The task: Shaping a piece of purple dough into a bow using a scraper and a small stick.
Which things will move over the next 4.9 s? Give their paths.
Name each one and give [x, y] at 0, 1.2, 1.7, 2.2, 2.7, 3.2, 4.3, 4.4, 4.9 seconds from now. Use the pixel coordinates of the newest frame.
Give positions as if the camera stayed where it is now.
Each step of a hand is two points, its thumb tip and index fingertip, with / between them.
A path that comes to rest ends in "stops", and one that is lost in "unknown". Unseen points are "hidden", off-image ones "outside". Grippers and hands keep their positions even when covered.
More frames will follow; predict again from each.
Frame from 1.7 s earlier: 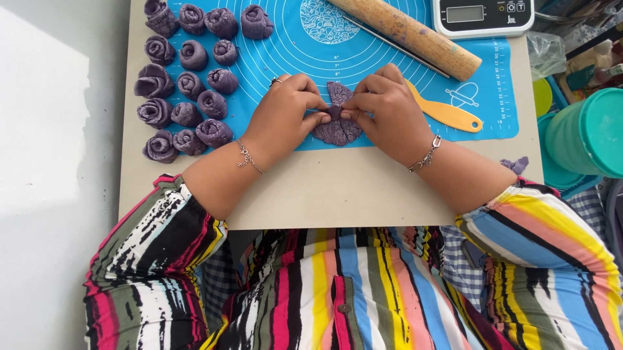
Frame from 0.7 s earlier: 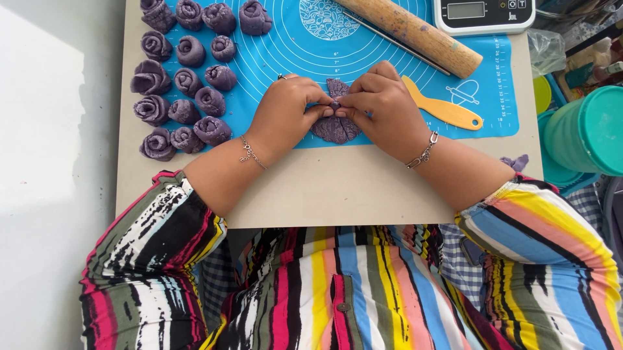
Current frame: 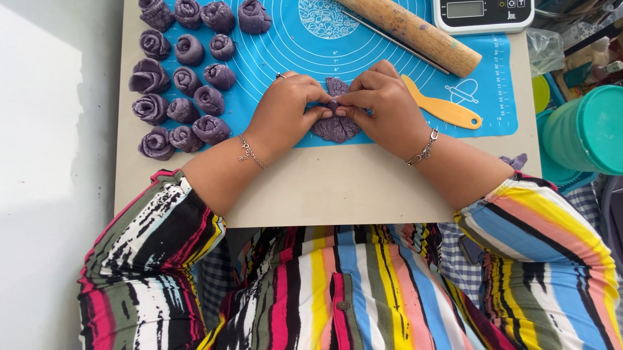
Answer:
left hand: [332, 110]/[333, 101] [328, 113]/[328, 102] [332, 110]/[331, 100] [335, 107]/[335, 98] [332, 109]/[333, 100] [331, 110]/[332, 101] [326, 106]/[326, 106] [327, 109]/[325, 113] [324, 100]/[320, 102]
right hand: [338, 110]/[335, 100] [334, 111]/[334, 97] [335, 109]/[333, 98] [330, 106]/[334, 98] [334, 99]/[338, 95] [333, 100]/[338, 95] [340, 109]/[342, 103] [339, 110]/[340, 105] [368, 71]/[367, 75]

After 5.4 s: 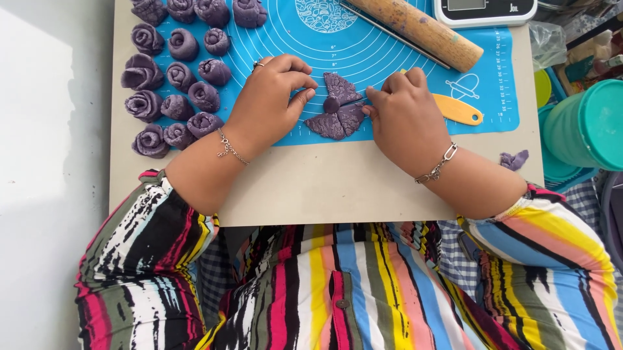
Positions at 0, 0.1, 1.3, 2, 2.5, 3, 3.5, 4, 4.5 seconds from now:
left hand: [310, 92]/[316, 87] [311, 92]/[317, 87] [321, 117]/[316, 120] [309, 104]/[312, 104] [312, 93]/[320, 83] [330, 82]/[330, 72] [326, 83]/[328, 75] [313, 81]/[319, 74] [311, 95]/[320, 89]
right hand: [368, 107]/[372, 99] [366, 106]/[372, 101] [337, 140]/[346, 122] [334, 136]/[338, 124] [366, 80]/[364, 76] [348, 93]/[350, 81] [347, 84]/[345, 82] [347, 81]/[338, 82] [390, 76]/[385, 68]

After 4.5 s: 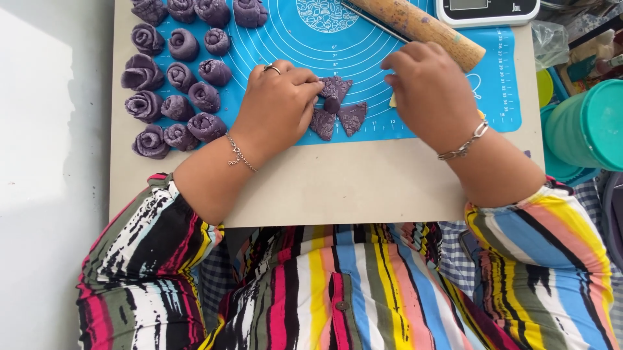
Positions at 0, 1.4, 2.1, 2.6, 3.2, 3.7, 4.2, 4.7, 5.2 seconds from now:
thin metal stick: [393, 34] [394, 39] [355, 93] [350, 95] [347, 97] [350, 99] [354, 96] [355, 89] [353, 80]
left hand: [311, 96]/[320, 90] [309, 94]/[314, 84] [304, 86]/[310, 86] [304, 108]/[318, 87] [317, 115]/[313, 103] [326, 120]/[322, 95] [327, 117]/[321, 95] [326, 113]/[321, 88] [341, 113]/[320, 76]
right hand: [391, 76]/[385, 68] [410, 46]/[415, 38] [396, 94]/[375, 92] [384, 102]/[370, 96] [371, 109]/[364, 104] [371, 126]/[363, 112] [370, 128]/[362, 101] [374, 120]/[363, 88] [362, 110]/[360, 71]

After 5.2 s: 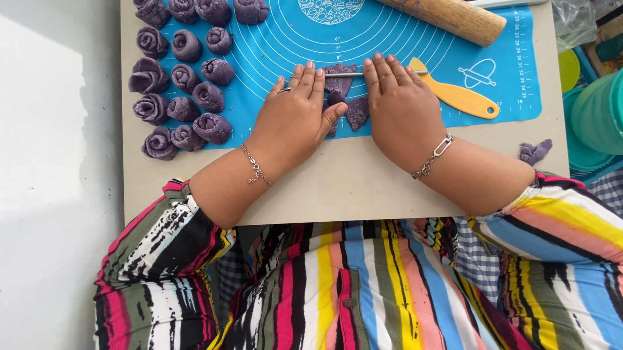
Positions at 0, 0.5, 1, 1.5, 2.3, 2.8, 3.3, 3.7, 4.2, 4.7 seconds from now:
thin metal stick: [355, 74] [354, 66] [351, 61] [344, 86] [345, 83] [343, 66] [340, 56] [338, 58] [342, 87] [341, 89]
left hand: [344, 108]/[323, 71] [347, 102]/[321, 55] [339, 87]/[321, 47] [342, 112]/[313, 88] [351, 126]/[314, 92] [349, 111]/[309, 61] [342, 87]/[308, 43] [320, 74]/[308, 55] [340, 108]/[314, 99] [346, 120]/[317, 94]
right hand: [368, 104]/[365, 63] [366, 86]/[363, 45] [386, 79]/[365, 38] [384, 86]/[370, 80] [376, 113]/[362, 81] [362, 89]/[356, 47] [374, 80]/[354, 31] [368, 50]/[363, 48] [376, 80]/[365, 82] [369, 96]/[362, 92]

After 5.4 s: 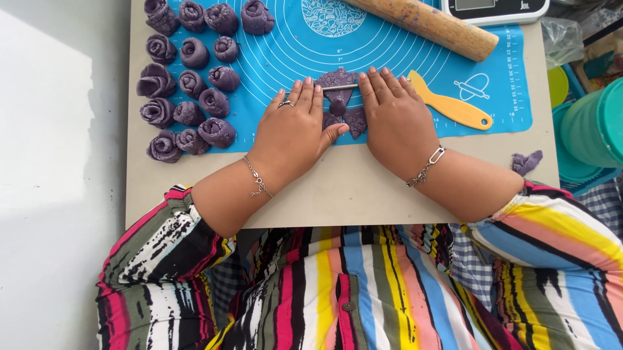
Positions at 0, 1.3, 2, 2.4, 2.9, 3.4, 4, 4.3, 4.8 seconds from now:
right hand: [379, 113]/[360, 80] [376, 115]/[359, 83] [374, 122]/[361, 90] [373, 120]/[360, 89] [374, 123]/[360, 92] [374, 124]/[358, 94] [376, 123]/[359, 96] [377, 117]/[362, 86] [374, 121]/[363, 93]

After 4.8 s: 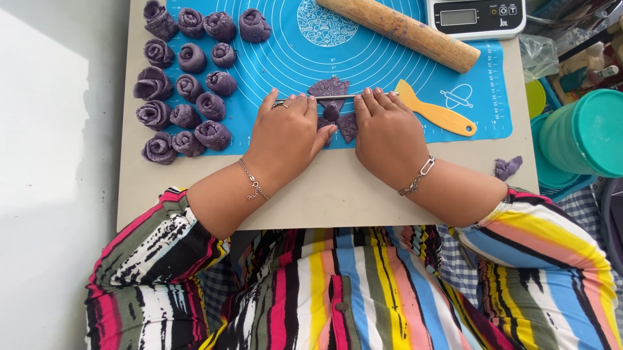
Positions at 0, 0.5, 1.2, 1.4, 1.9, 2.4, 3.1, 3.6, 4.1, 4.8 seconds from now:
thin metal stick: [337, 96] [335, 87] [334, 83] [335, 91] [332, 81] [334, 92] [333, 87] [333, 81] [334, 95] [333, 90]
left hand: [333, 129]/[315, 102] [331, 121]/[312, 96] [330, 120]/[310, 80] [332, 122]/[310, 98] [329, 114]/[308, 75] [334, 127]/[310, 98] [332, 117]/[307, 89] [331, 111]/[307, 72] [340, 131]/[306, 100] [332, 121]/[306, 91]
right hand: [365, 126]/[355, 100] [368, 114]/[353, 83] [359, 108]/[350, 72] [357, 119]/[353, 85] [357, 104]/[349, 69] [373, 123]/[353, 91] [374, 114]/[352, 82] [362, 104]/[351, 69] [362, 121]/[354, 88] [359, 114]/[352, 79]

